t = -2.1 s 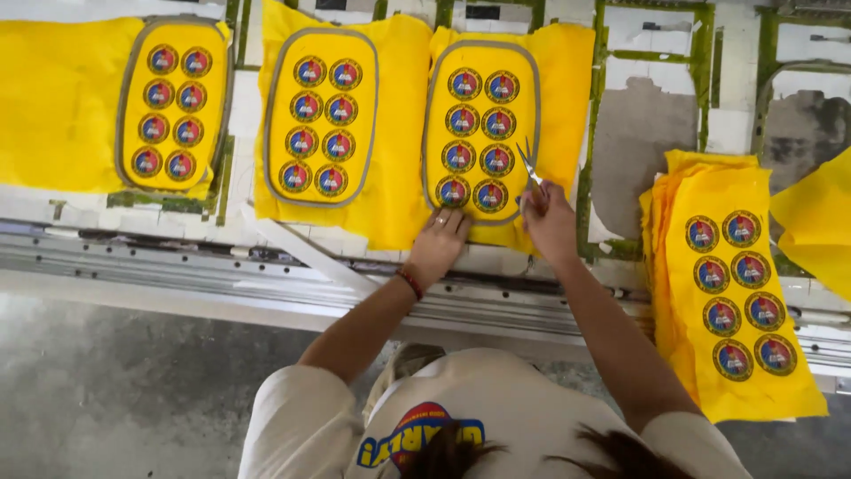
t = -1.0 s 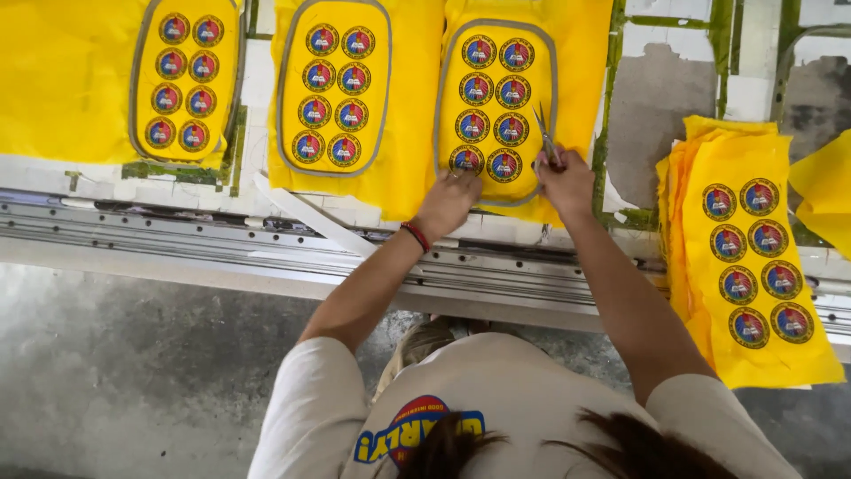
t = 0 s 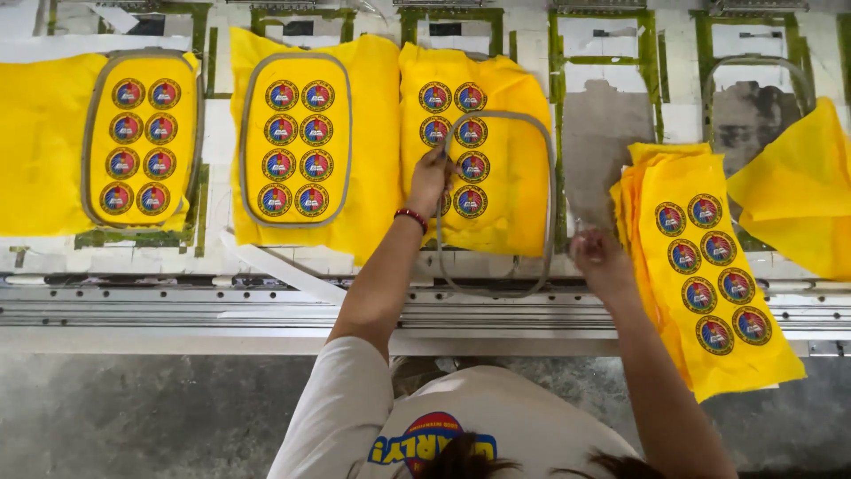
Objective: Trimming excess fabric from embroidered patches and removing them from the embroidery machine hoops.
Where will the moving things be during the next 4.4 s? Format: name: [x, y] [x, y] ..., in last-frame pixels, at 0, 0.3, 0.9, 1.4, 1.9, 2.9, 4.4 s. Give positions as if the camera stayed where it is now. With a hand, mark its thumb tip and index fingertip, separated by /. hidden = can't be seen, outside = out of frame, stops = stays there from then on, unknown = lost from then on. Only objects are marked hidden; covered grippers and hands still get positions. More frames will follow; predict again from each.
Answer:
scissors: [580, 229] [536, 139] [541, 141] [670, 250] [654, 239] [726, 279] [543, 178]
grey embroidery hoop: [496, 204] [500, 202] [500, 206] [591, 247] [573, 255] [640, 268] [620, 257]
left hand: [442, 153]/[444, 146] [442, 160]/[443, 148] [440, 163]/[441, 151] [464, 244]/[464, 192] [455, 196]/[460, 193] [476, 227]/[491, 220] [396, 107]/[400, 115]
right hand: [577, 246]/[584, 241] [530, 160]/[544, 171] [534, 158]/[555, 150] [655, 251]/[664, 252] [638, 260]/[635, 259] [711, 295]/[714, 289] [521, 194]/[526, 185]

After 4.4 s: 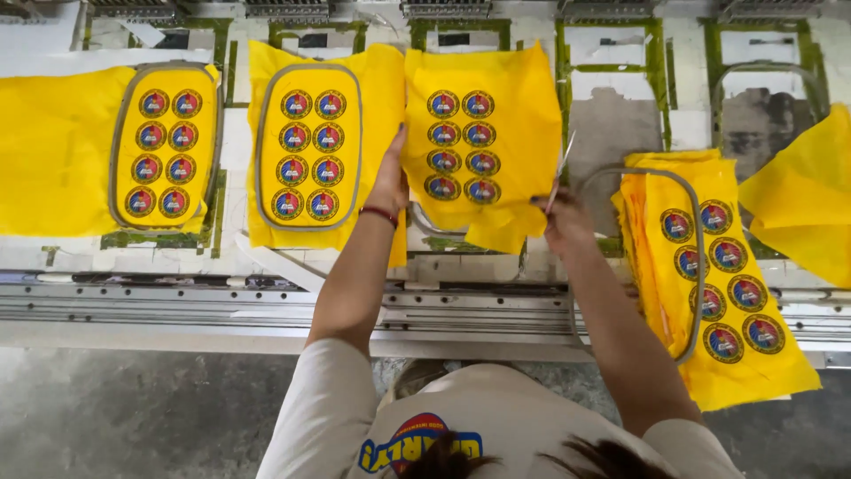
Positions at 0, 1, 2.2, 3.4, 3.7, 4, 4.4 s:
scissors: [556, 184] [553, 198] [537, 112] [528, 293] [525, 298] [526, 300] [529, 292]
yellow fabric with eight patches: [472, 146] [482, 162] [417, 172] [417, 134] [414, 143] [413, 148] [423, 146]
left hand: [411, 114]/[415, 122] [466, 181]/[455, 173] [378, 221]/[385, 215] [362, 179]/[372, 171] [361, 191]/[375, 186] [363, 199]/[378, 195] [370, 208]/[384, 206]
right hand: [533, 199]/[538, 190] [533, 213]/[542, 209] [531, 126]/[529, 125] [525, 306]/[516, 315] [519, 311]/[509, 321] [520, 316]/[515, 326] [523, 313]/[518, 325]

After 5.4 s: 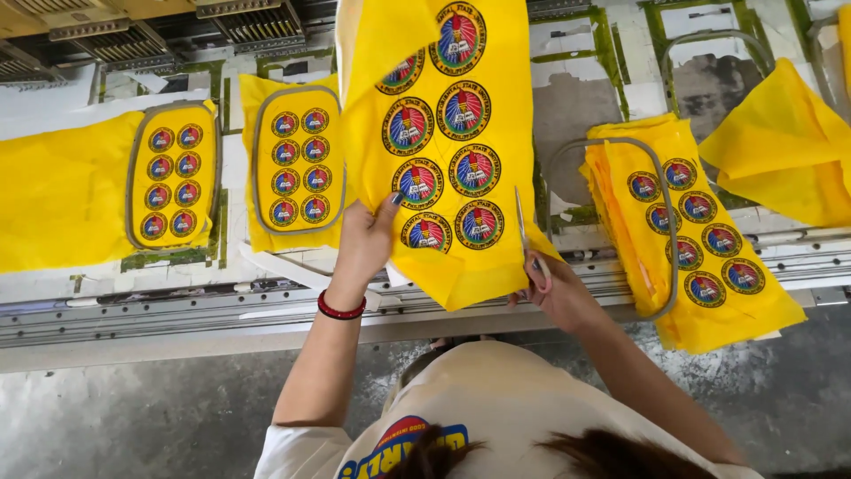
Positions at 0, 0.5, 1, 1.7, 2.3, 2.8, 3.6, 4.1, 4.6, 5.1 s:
scissors: [527, 246] [530, 245] [532, 238] [546, 224] [561, 198] [551, 176] [535, 167] [532, 157] [527, 154] [546, 151]
yellow fabric with eight patches: [441, 144] [432, 144] [451, 166] [469, 178] [487, 200] [478, 205] [468, 218] [460, 223] [447, 234] [401, 216]
yellow fabric offcut: hidden hidden hidden hidden hidden hidden [543, 262] [540, 256] [533, 250] [489, 208]
left hand: [400, 193]/[410, 193] [392, 189]/[405, 188] [413, 202]/[425, 203] [430, 210]/[445, 215] [453, 224]/[467, 221] [452, 226]/[458, 219] [436, 237]/[444, 235] [431, 241]/[429, 241] [417, 255]/[425, 248] [377, 243]/[380, 235]
right hand: [526, 251]/[527, 280] [526, 251]/[525, 267] [530, 245]/[520, 264] [544, 229]/[518, 237] [560, 207]/[540, 215] [551, 175]/[526, 191] [524, 163]/[533, 195] [521, 162]/[536, 195] [519, 157]/[534, 185] [539, 145]/[541, 169]

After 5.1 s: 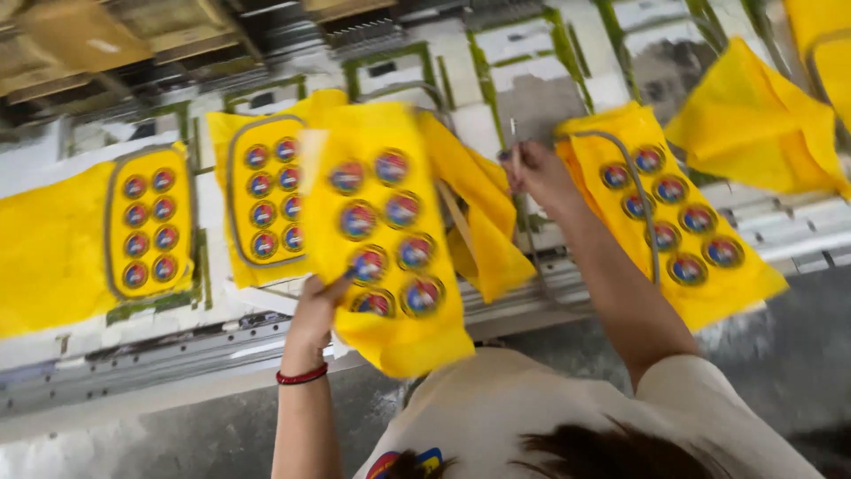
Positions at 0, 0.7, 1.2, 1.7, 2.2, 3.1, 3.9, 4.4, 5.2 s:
scissors: [516, 157] [663, 252] [595, 218] [543, 215] [490, 211] [310, 216] [417, 200] [478, 243] [421, 267]
grey embroidery hoop: [589, 222] [584, 219] [512, 223] [501, 219] stops
yellow fabric with eight patches: [383, 236] [392, 169] [403, 162] [645, 204] stops
grey embroidery hoop: [270, 190] [270, 190] [270, 190] [270, 190] [270, 190] [263, 198] [333, 181] [409, 223] [355, 203]
left hand: [358, 268]/[361, 259] [402, 197]/[395, 185] [468, 191]/[453, 183] [579, 265]/[578, 239] [333, 276]/[338, 263] [290, 267]/[287, 259] [237, 251]/[211, 242] [236, 198]/[210, 175] [221, 190]/[211, 173]
right hand: [508, 151]/[514, 175] [662, 243]/[670, 243] [581, 223]/[590, 224] [838, 272]/[819, 267] [474, 208]/[480, 203] [310, 232]/[322, 214] [399, 209]/[410, 209] [470, 253]/[485, 244] [412, 285]/[429, 268]

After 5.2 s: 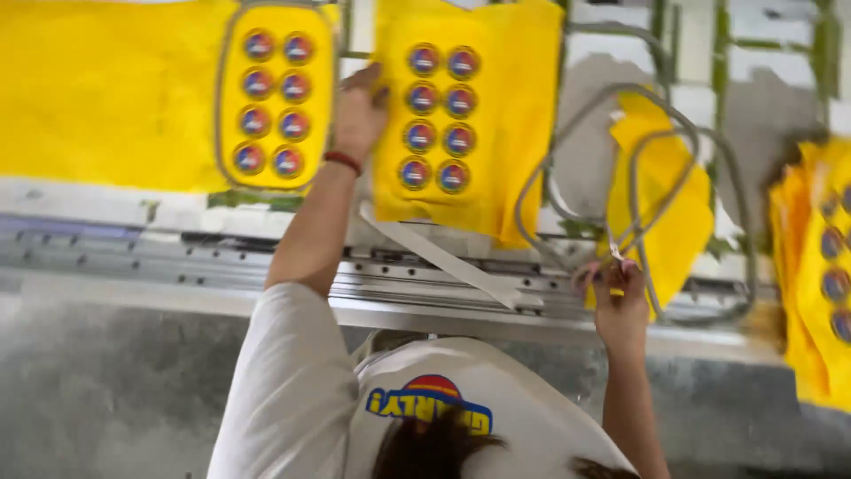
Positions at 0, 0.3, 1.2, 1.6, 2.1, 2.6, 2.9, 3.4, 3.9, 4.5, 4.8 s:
scissors: [616, 259] [580, 211] [447, 86] [454, 77] [525, 191] [491, 167] [496, 161] [495, 190] [488, 208] [506, 259] [545, 146]
yellow fabric with eight patches: [456, 117] [456, 117] [456, 117] [456, 117] [456, 117] [459, 80] [452, 99] [459, 103] [440, 138] [394, 135] [390, 166]
left hand: [394, 86]/[389, 60] [406, 98]/[402, 65] [404, 72]/[404, 73] [400, 68]/[403, 69] [392, 182]/[363, 178] [413, 93]/[416, 83] [387, 121]/[389, 129] [413, 101]/[410, 97] [403, 181]/[399, 171] [355, 193]/[351, 162] [341, 220]/[351, 193]
right hand: [597, 274]/[624, 263] [570, 225]/[564, 225] [461, 113]/[473, 92] [461, 96]/[468, 87] [512, 213]/[533, 202] [458, 178]/[486, 166] [503, 162]/[507, 153] [495, 197]/[506, 188] [485, 230]/[498, 211] [512, 280]/[497, 271] [543, 169]/[557, 151]

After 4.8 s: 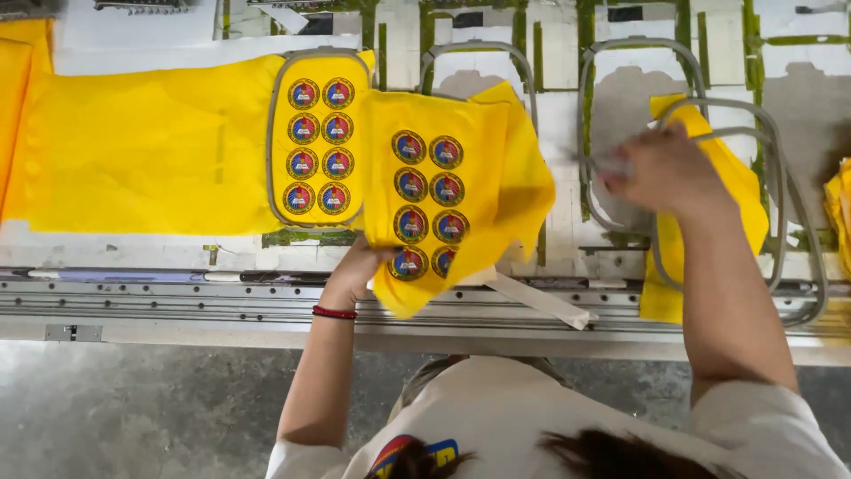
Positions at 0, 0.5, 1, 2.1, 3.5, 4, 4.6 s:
scissors: [598, 164] [462, 91] [531, 271] [552, 289] [579, 279] [603, 293] [621, 274]
yellow fabric with eight patches: [443, 197] [450, 212] [416, 137] [468, 124] [516, 141] [493, 101] [585, 158]
left hand: [405, 252]/[410, 226] [425, 250]/[416, 234] [374, 203]/[383, 182] [450, 200]/[456, 182] [497, 233]/[512, 217] [475, 215]/[462, 181] [557, 246]/[569, 214]
right hand: [600, 185]/[609, 167] [470, 99]/[473, 78] [545, 289]/[534, 298] [553, 308]/[541, 314] [573, 300]/[559, 308] [605, 312]/[582, 275] [616, 291]/[611, 281]

